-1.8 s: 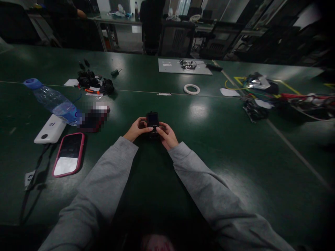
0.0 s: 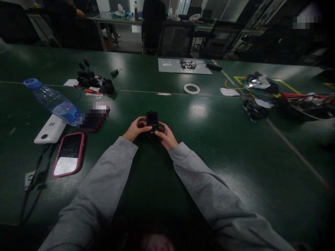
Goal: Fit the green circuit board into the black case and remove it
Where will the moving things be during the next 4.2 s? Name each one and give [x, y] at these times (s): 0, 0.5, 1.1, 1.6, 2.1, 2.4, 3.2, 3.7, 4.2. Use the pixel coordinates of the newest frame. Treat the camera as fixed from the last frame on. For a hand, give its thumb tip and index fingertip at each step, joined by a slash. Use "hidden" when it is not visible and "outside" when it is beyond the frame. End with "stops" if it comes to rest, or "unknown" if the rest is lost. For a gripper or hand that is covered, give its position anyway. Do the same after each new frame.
right hand: [155, 132]/[157, 123] [156, 134]/[157, 123] [156, 133]/[157, 123] [155, 133]/[157, 123] [153, 135]/[157, 122] stops

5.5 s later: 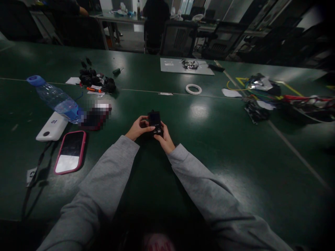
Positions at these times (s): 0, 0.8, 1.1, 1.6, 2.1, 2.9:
black case: [155, 123] [153, 122] [154, 122] [154, 123] [142, 122] [144, 122]
green circuit board with small screen: [155, 123] [153, 122] [154, 123] [155, 121] [143, 120] hidden
left hand: [153, 128]/[149, 119] [151, 126]/[148, 118] [151, 127]/[148, 118] [142, 112]/[148, 116] [133, 112]/[150, 117] [136, 112]/[151, 118]
right hand: [155, 135]/[159, 120] [160, 128]/[158, 120] [159, 128]/[158, 120] [159, 126]/[157, 122] [151, 123]/[154, 117] [141, 132]/[144, 117]

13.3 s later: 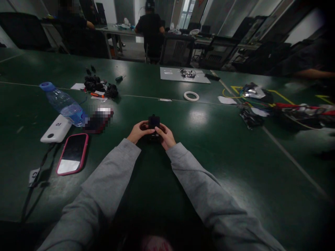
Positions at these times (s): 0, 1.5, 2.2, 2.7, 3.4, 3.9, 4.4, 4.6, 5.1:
black case: [154, 128] [153, 128] [153, 128] [148, 128] [144, 127] [144, 127] [143, 128] [144, 127] [157, 121]
green circuit board with small screen: [154, 127] [154, 127] [154, 127] [149, 127] [146, 126] [146, 126] stops
left hand: [153, 131]/[150, 122] [153, 130]/[150, 122] [153, 131]/[149, 122] [140, 116]/[153, 121] [138, 117]/[152, 121] [138, 117]/[151, 122] [136, 116]/[150, 121] [135, 116]/[150, 120] [141, 117]/[148, 118]
right hand: [156, 128]/[157, 123] [158, 128]/[158, 125] [158, 128]/[158, 125] [153, 125]/[155, 124] [142, 134]/[147, 122] [142, 135]/[147, 122] [140, 135]/[152, 121] [141, 134]/[150, 122] [164, 124]/[164, 118]

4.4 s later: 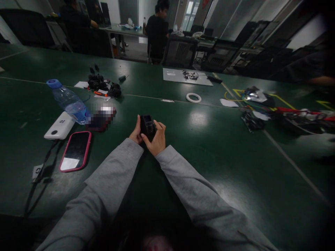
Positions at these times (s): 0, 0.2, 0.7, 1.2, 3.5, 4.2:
black case: [147, 127] [148, 127] [160, 121] [162, 120] [278, 152] [278, 152]
green circuit board with small screen: [149, 127] [149, 127] [150, 128] [144, 125] [144, 125] [160, 124]
left hand: [139, 116]/[153, 121] [139, 116]/[153, 120] [144, 117]/[150, 118] [138, 116]/[149, 115] [135, 116]/[146, 115] [139, 114]/[154, 113]
right hand: [144, 134]/[155, 121] [144, 134]/[153, 121] [167, 124]/[168, 118] [168, 120]/[164, 122] [191, 140]/[201, 130] [152, 129]/[163, 119]

